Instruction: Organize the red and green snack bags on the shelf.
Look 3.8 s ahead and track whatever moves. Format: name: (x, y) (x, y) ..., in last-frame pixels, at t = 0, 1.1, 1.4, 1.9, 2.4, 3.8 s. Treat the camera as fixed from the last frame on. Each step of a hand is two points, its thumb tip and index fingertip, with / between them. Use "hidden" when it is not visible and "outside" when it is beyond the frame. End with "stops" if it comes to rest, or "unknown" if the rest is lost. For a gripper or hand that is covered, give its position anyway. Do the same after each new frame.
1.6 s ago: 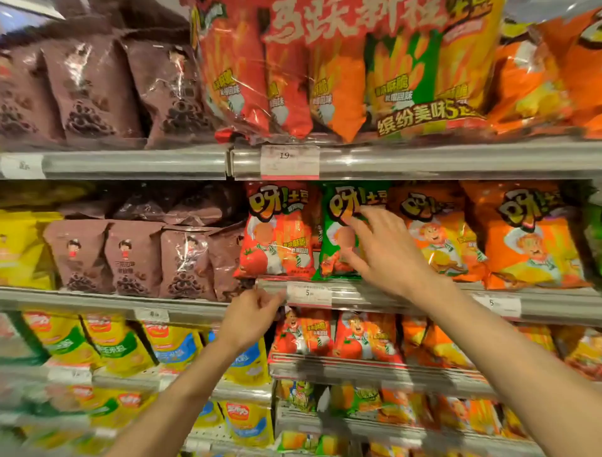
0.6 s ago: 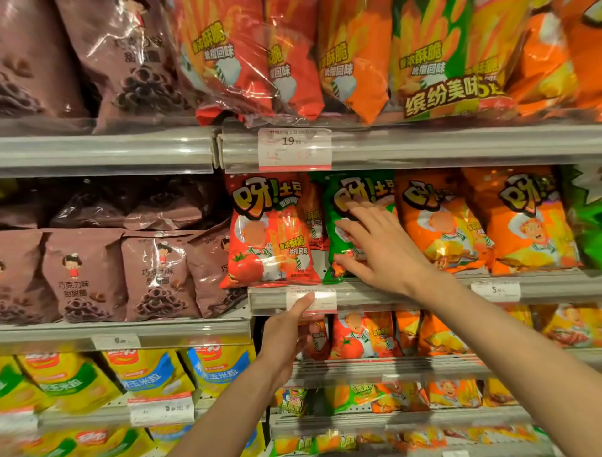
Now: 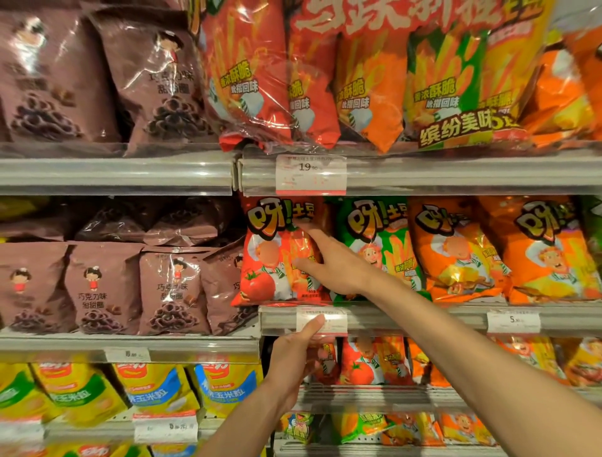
green potato-stick bag: (378, 245) (375, 249) (369, 248) (367, 248) (363, 248) (398, 251)
left hand: (324, 315)/(335, 337) (324, 315)/(326, 338) (331, 318)/(327, 343) (333, 319)/(321, 338) (333, 319)/(319, 346) (496, 380)/(482, 360)
right hand: (293, 260)/(296, 220) (371, 257)/(394, 226) (365, 269)/(399, 232) (380, 238)/(404, 228) (371, 241)/(380, 240) (572, 383)/(561, 352)

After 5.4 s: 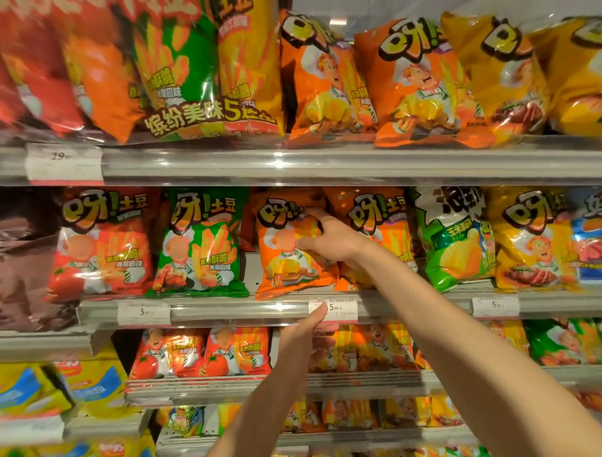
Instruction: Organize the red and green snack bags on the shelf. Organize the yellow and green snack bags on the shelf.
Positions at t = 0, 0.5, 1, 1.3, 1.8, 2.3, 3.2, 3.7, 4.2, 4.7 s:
orange potato-stick bag with purple label: (378, 231) (378, 231) (378, 231) (378, 231) (375, 240) (364, 238) stops
left hand: (327, 305)/(336, 325) (327, 304)/(330, 319) (326, 306)/(327, 317) (327, 307)/(329, 319) (342, 310)/(349, 328) (341, 308)/(345, 327) (334, 308)/(341, 323) (321, 374)/(320, 356) (385, 399)/(369, 377) (519, 362)/(500, 349)
right hand: (295, 241)/(309, 213) (287, 249)/(319, 206) (288, 244)/(313, 218) (302, 240)/(314, 215) (377, 253)/(405, 223) (362, 252)/(394, 223) (367, 267)/(398, 235) (386, 406)/(397, 367) (506, 429)/(495, 407) outside

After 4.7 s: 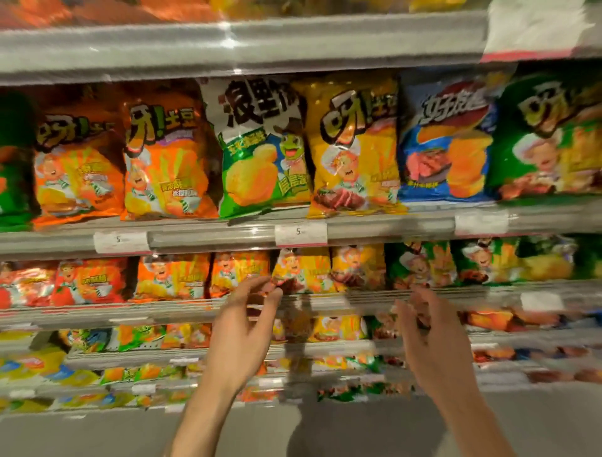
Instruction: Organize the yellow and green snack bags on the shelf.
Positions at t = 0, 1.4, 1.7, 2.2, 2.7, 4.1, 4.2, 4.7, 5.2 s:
left hand: (277, 288)/(274, 276) (240, 154)/(213, 133) (239, 161)/(208, 135) (288, 236)/(288, 270) (300, 229)/(314, 247) (321, 282)/(321, 269) (328, 297)/(324, 277) (446, 302)/(436, 287) (502, 260)/(496, 255)
right hand: (400, 303)/(410, 285) (315, 227)/(320, 211) (316, 225)/(320, 211) (334, 202)/(338, 194) (363, 168)/(399, 130) (377, 298)/(399, 263) (391, 315)/(413, 283) (519, 319)/(509, 294) outside

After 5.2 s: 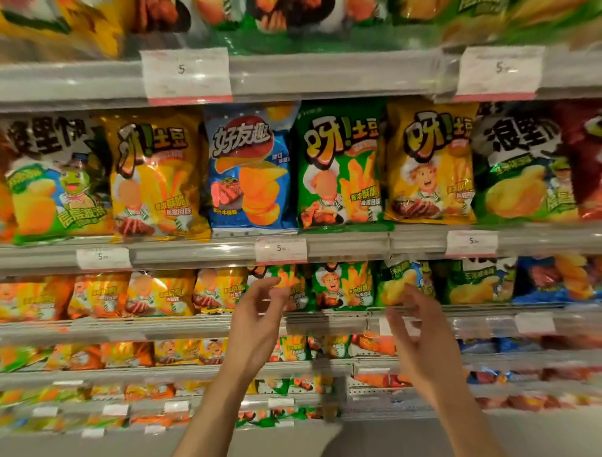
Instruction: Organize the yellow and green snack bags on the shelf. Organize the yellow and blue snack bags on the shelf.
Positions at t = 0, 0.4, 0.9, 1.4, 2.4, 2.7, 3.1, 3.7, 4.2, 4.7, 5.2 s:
left hand: (284, 288)/(283, 282) (269, 248)/(284, 258) (270, 246)/(286, 258) (269, 246)/(286, 260) (270, 248)/(286, 260) (286, 251)/(287, 264) (284, 249)/(287, 269) (281, 244)/(286, 268) (310, 313)/(304, 297) (407, 326)/(396, 312) (468, 290)/(469, 286)
right hand: (389, 312)/(402, 285) (333, 242)/(341, 217) (262, 203)/(275, 161) (257, 205)/(260, 160) (327, 184)/(346, 148) (340, 199)/(361, 153) (335, 199)/(356, 155) (336, 225)/(373, 185) (362, 323)/(387, 285) (491, 344)/(480, 319) (593, 316)/(579, 294)

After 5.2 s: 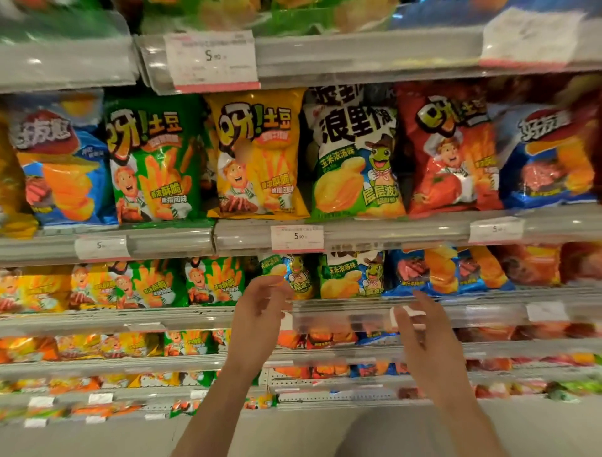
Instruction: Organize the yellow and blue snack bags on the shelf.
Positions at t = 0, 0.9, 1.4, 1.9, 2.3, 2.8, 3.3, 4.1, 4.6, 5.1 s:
left hand: (282, 286)/(286, 282) (302, 235)/(306, 249) (303, 236)/(307, 247) (303, 235)/(306, 246) (303, 235)/(305, 246) (301, 237)/(303, 243) (301, 236)/(305, 244) (300, 236)/(303, 242) (324, 289)/(325, 284) (434, 323)/(417, 307)
right hand: (399, 312)/(411, 289) (357, 188)/(374, 170) (263, 153)/(283, 108) (267, 157)/(273, 113) (266, 156)/(280, 107) (360, 185)/(391, 136) (347, 182)/(382, 121) (352, 189)/(388, 144) (372, 307)/(400, 271) (494, 337)/(488, 317)

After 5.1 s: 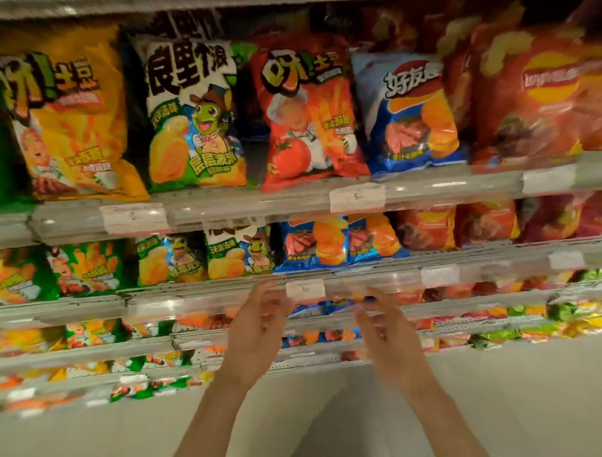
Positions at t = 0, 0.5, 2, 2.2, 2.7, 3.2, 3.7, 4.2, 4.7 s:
left hand: (290, 300)/(283, 284) (343, 241)/(346, 244) (343, 190)/(348, 206) (342, 191)/(349, 206) (344, 189)/(350, 203) (343, 188)/(353, 204) (342, 190)/(347, 204) (341, 192)/(346, 204) (342, 188)/(357, 207)
right hand: (357, 309)/(364, 287) (449, 263)/(460, 239) (329, 126)/(329, 75) (328, 125)/(335, 61) (328, 126)/(340, 83) (405, 130)/(428, 82) (411, 119)/(450, 65) (415, 118)/(455, 72) (412, 134)/(452, 88)

